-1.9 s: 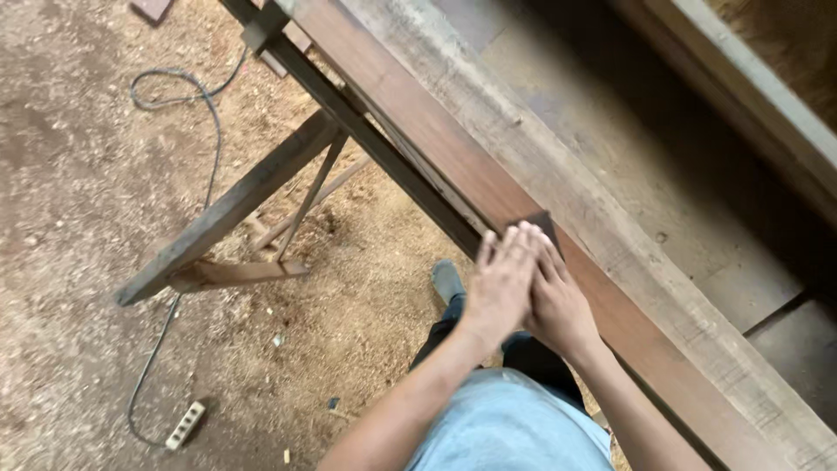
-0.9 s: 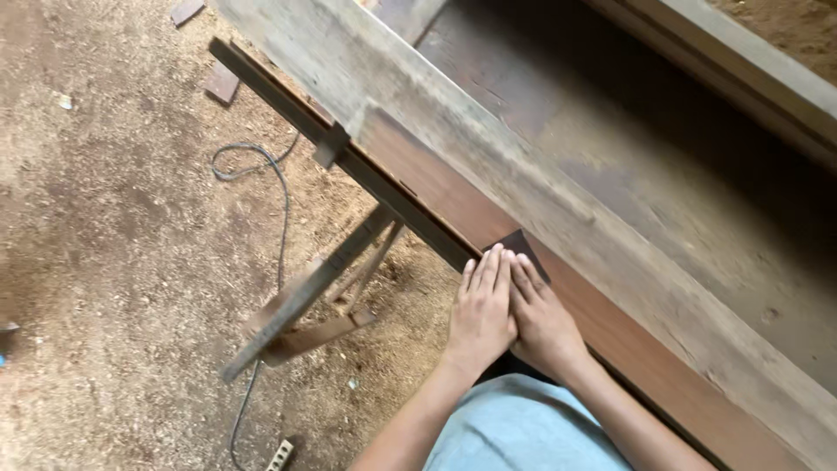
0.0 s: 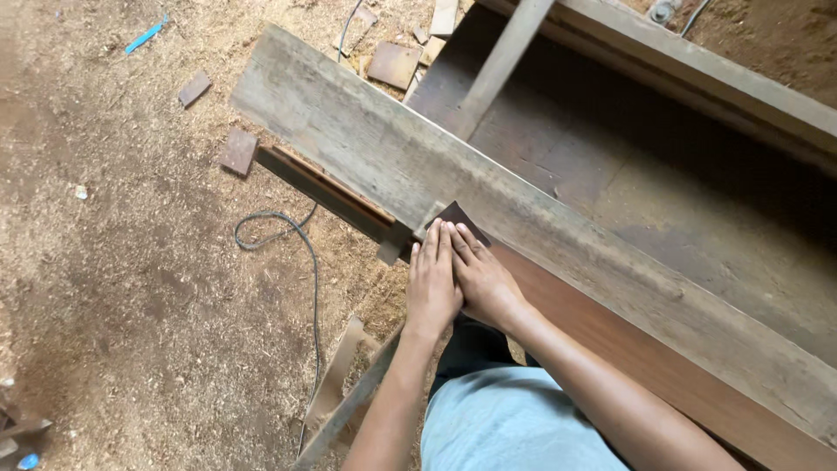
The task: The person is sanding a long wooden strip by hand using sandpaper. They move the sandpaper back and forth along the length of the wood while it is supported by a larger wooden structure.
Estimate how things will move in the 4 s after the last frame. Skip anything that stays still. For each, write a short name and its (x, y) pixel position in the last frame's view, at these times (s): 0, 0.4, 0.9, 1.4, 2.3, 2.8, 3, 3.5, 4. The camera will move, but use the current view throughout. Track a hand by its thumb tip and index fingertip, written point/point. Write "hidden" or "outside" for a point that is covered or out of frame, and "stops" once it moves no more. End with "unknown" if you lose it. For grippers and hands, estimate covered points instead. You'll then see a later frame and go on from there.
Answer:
dark sandpaper piece: (455, 221) (497, 250) (475, 237) (512, 276) (551, 265) (550, 260) (521, 259) (508, 244) (455, 214)
long reddish wooden strip with slots: (647, 360) (647, 360) (647, 360) (672, 370) (688, 355) (698, 353) (674, 358) (644, 343) (644, 341)
left hand: (451, 269)/(442, 219) (491, 304)/(487, 246) (451, 265)/(462, 229) (467, 275)/(474, 228) (501, 249)/(504, 221) (505, 257)/(505, 222) (477, 259)/(478, 223) (472, 267)/(492, 230) (453, 225)/(455, 181)
right hand: (455, 289)/(445, 236) (501, 315)/(486, 261) (464, 275)/(464, 240) (497, 304)/(511, 268) (518, 285)/(552, 242) (518, 274)/(556, 238) (489, 276)/(529, 241) (485, 267)/(519, 219) (443, 241)/(453, 189)

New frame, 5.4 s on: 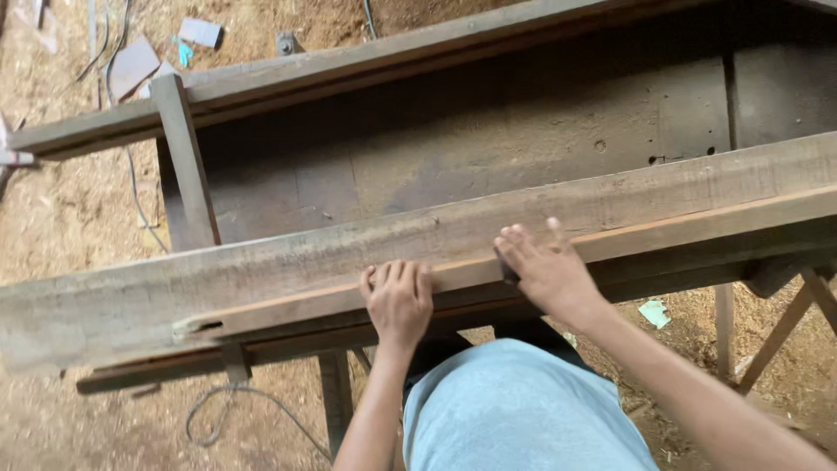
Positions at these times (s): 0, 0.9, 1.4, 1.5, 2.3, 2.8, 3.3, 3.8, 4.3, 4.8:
dark sandpaper piece: (510, 263) (578, 251) (635, 241) (672, 230) (660, 234) (680, 249) (769, 233) outside outside (754, 239)
long reddish wooden strip with slots: (536, 259) (546, 254) (594, 246) (607, 243) (587, 251) (525, 276) (555, 267) (617, 254) (605, 256) (562, 265)
left hand: (426, 265)/(419, 266) (543, 280)/(527, 238) (589, 241)/(577, 224) (603, 223)/(586, 216) (689, 246)/(649, 224) (629, 277)/(625, 245) (764, 245)/(742, 211) (810, 214)/(779, 215) (784, 214)/(751, 215) (734, 236)/(706, 215)
right hand: (516, 277)/(494, 238) (583, 268)/(561, 221) (653, 252)/(629, 218) (682, 242)/(667, 206) (681, 251)/(665, 209) (691, 271)/(671, 222) (740, 275)/(762, 196) (823, 265)/outside (813, 270)/(823, 190) (751, 283)/(753, 197)

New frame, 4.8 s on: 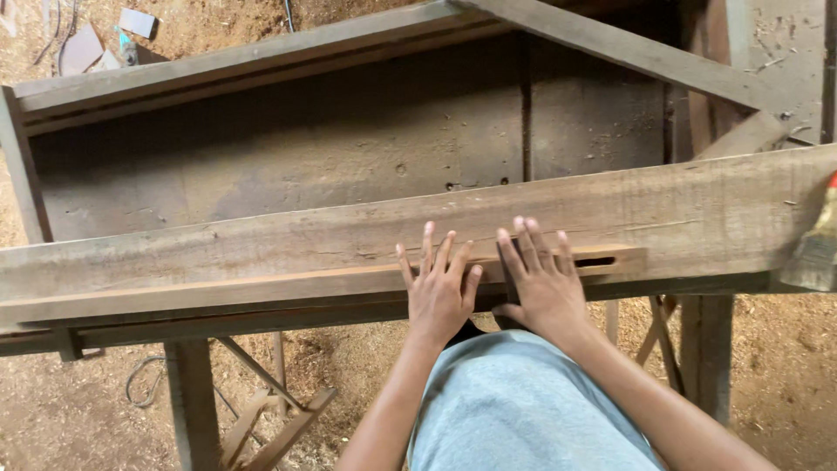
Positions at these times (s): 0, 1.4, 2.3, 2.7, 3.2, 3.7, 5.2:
dark sandpaper piece: (511, 272) (433, 272) (361, 285) (299, 282) (236, 281) (175, 290) (105, 312)
long reddish wooden strip with slots: (301, 287) (376, 274) (331, 284) (295, 280) (262, 287) (201, 297) (164, 300)
left hand: (480, 269)/(471, 246) (377, 294)/(361, 256) (295, 307)/(291, 264) (257, 303)/(248, 257) (230, 312)/(196, 263) (166, 317)/(125, 273) (71, 310)/(25, 304)
right hand: (505, 313)/(514, 231) (418, 315)/(424, 228) (340, 330)/(347, 253) (295, 326)/(279, 252) (250, 319)/(220, 256) (190, 323)/(157, 265) (110, 320)/(83, 284)

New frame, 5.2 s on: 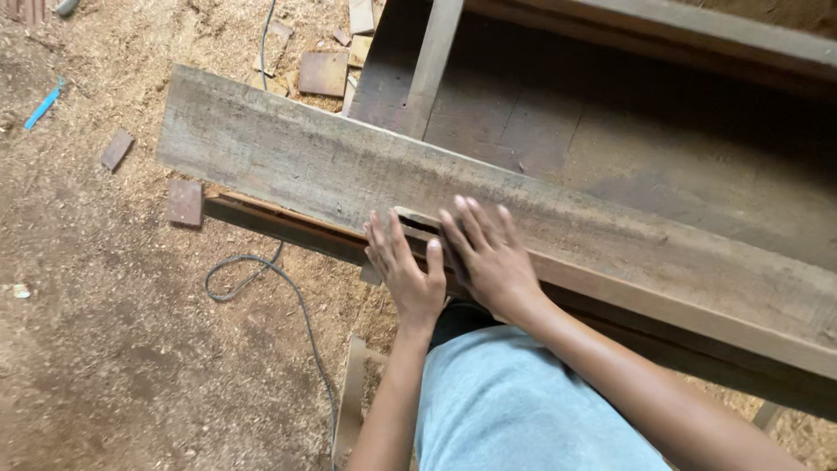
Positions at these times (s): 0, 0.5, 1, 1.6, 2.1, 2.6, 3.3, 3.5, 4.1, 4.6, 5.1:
dark sandpaper piece: (454, 251) (554, 274) (651, 313) (726, 325) (780, 353) outside outside outside outside outside outside
long reddish wooden strip with slots: (647, 301) (690, 313) (757, 344) (789, 347) (808, 357) (768, 348) (783, 353) (789, 356) outside outside outside
left hand: (435, 237)/(388, 207) (525, 253)/(514, 220) (635, 305)/(622, 278) (731, 298)/(713, 279) (767, 342)/(772, 312) (836, 377)/(825, 350) outside outside outside outside outside
right hand: (450, 261)/(447, 210) (541, 301)/(551, 240) (610, 339)/(678, 281) (674, 355)/(756, 298) (750, 366)/(804, 331) (830, 410)/outside outside outside outside outside outside

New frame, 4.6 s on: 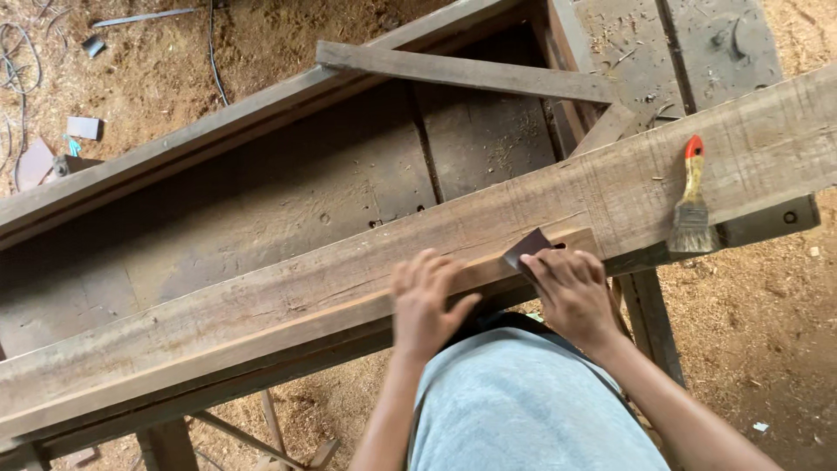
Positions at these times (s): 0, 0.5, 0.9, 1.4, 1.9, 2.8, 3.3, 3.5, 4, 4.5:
dark sandpaper piece: (528, 251) (559, 247) (544, 252) (555, 254) (558, 258) (543, 232) (528, 224) (526, 225) (544, 232) (575, 226)
long reddish wooden strip with slots: (288, 332) (292, 332) (297, 331) (308, 329) (312, 329) (306, 316) (296, 310) (294, 310) (310, 318) (320, 320)
left hand: (480, 300)/(459, 261) (502, 287)/(499, 250) (504, 286)/(500, 251) (506, 287)/(502, 250) (507, 290)/(504, 252) (501, 266)/(496, 227) (497, 279)/(483, 222) (492, 282)/(466, 227) (513, 288)/(494, 238) (511, 289)/(488, 238)
right hand: (541, 281)/(531, 259) (563, 273)/(559, 255) (567, 269)/(554, 255) (576, 251)/(564, 242) (565, 264)/(551, 259) (546, 265)/(538, 238) (519, 255)/(523, 221) (515, 255)/(525, 215) (526, 254)/(545, 204) (540, 247)/(575, 199)

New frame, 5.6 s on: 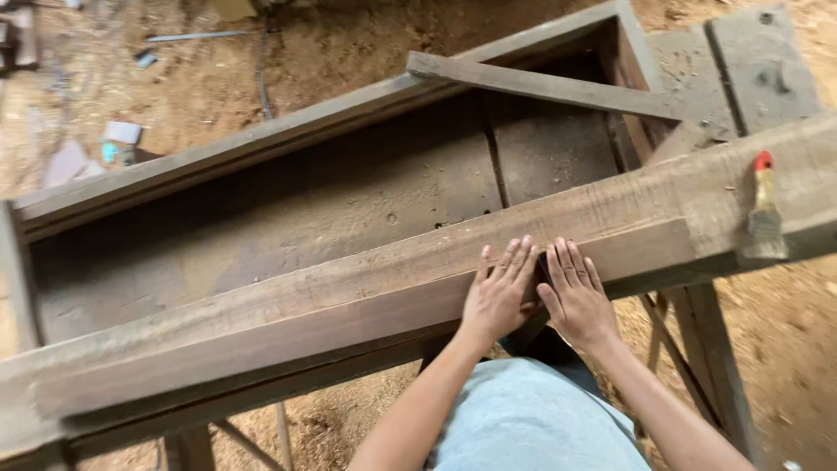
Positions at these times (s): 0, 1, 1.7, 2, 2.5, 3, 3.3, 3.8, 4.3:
dark sandpaper piece: (544, 266) (625, 257) (591, 257) (581, 262) (610, 248) (615, 239) (616, 235) (637, 230) (614, 238)
long reddish wooden strip with slots: (373, 314) (382, 317) (387, 312) (372, 321) (372, 318) (380, 319) (375, 318) (378, 313) (399, 300)
left hand: (534, 306)/(532, 247) (608, 305)/(598, 242) (576, 306)/(577, 245) (559, 303)/(563, 251) (562, 293)/(568, 248) (556, 295)/(569, 252) (557, 290)/(572, 249) (587, 286)/(591, 234) (582, 290)/(581, 229)
right hand: (541, 278)/(552, 236) (613, 281)/(620, 231) (589, 275)/(594, 228) (581, 281)/(590, 234) (592, 267)/(612, 221) (598, 256)/(622, 214) (598, 253)/(620, 211) (613, 253)/(636, 206) (610, 276)/(615, 221)

